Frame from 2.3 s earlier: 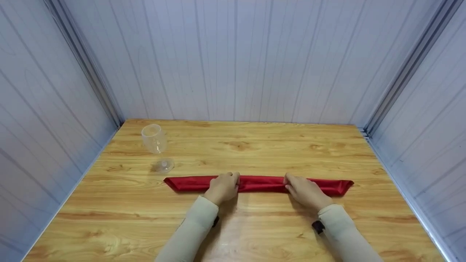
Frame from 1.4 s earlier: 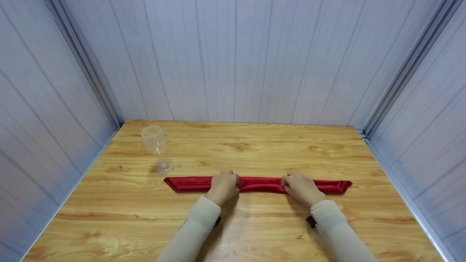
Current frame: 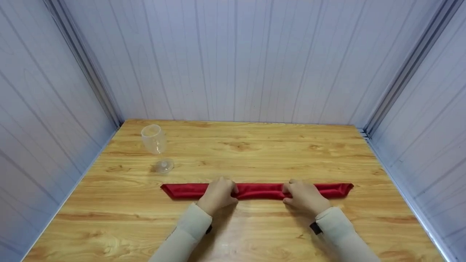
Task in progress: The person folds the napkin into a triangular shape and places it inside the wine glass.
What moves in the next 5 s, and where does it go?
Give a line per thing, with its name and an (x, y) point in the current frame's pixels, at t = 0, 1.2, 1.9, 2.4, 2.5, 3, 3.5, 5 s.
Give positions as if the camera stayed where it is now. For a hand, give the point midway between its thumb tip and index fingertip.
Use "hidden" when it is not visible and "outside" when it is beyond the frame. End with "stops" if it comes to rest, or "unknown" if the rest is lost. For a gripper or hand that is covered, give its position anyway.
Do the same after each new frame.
left hand: (235, 196) (232, 184) (232, 182) (232, 182) (233, 181) (245, 184) (247, 185) (248, 187)
right hand: (281, 197) (281, 193) (282, 185) (282, 185) (281, 185) (281, 185) (281, 185) (272, 187)

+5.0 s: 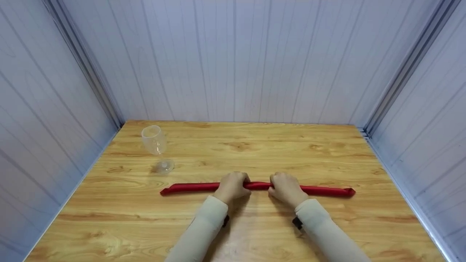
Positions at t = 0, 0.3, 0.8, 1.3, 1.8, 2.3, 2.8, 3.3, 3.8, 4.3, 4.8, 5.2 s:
red cloth napkin: (260, 186) (260, 186) (260, 184) (260, 175) (261, 164) (264, 156) (270, 146) (268, 146) (268, 155) (270, 156) (268, 159) (266, 161)
left hand: (248, 187) (249, 186) (249, 181) (250, 174) (252, 166) (255, 157) (259, 151) (261, 143) (263, 138) (265, 139) (268, 144) (265, 144)
right hand: (272, 187) (272, 187) (267, 184) (265, 178) (266, 168) (267, 160) (273, 149) (273, 143) (272, 138) (273, 135) (272, 137) (269, 139)

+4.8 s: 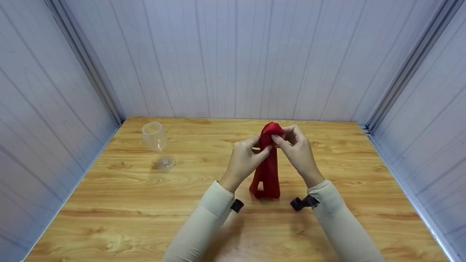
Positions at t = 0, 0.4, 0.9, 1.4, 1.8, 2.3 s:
right hand: (273, 134) (270, 136) (259, 153) (259, 153) (263, 153) unknown

